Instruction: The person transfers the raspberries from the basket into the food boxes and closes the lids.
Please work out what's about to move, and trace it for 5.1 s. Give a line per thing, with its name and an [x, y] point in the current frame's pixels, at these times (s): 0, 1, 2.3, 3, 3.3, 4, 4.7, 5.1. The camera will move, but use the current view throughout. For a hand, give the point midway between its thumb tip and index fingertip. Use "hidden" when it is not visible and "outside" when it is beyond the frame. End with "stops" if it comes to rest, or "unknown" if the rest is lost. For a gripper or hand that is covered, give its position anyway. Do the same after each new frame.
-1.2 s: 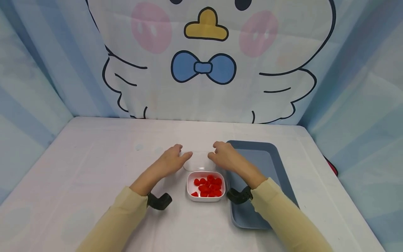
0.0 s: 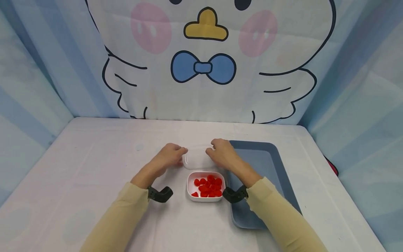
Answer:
clear plastic food box lid: [199, 158] [199, 149] [206, 169] [206, 182] [207, 184] stops
left hand: [186, 150] [186, 144] [191, 169] [192, 182] [194, 188] [197, 193] [202, 193] [206, 188]
right hand: [210, 146] [215, 144] [223, 170] [223, 185] [220, 192] [214, 194] [210, 192] [209, 189]

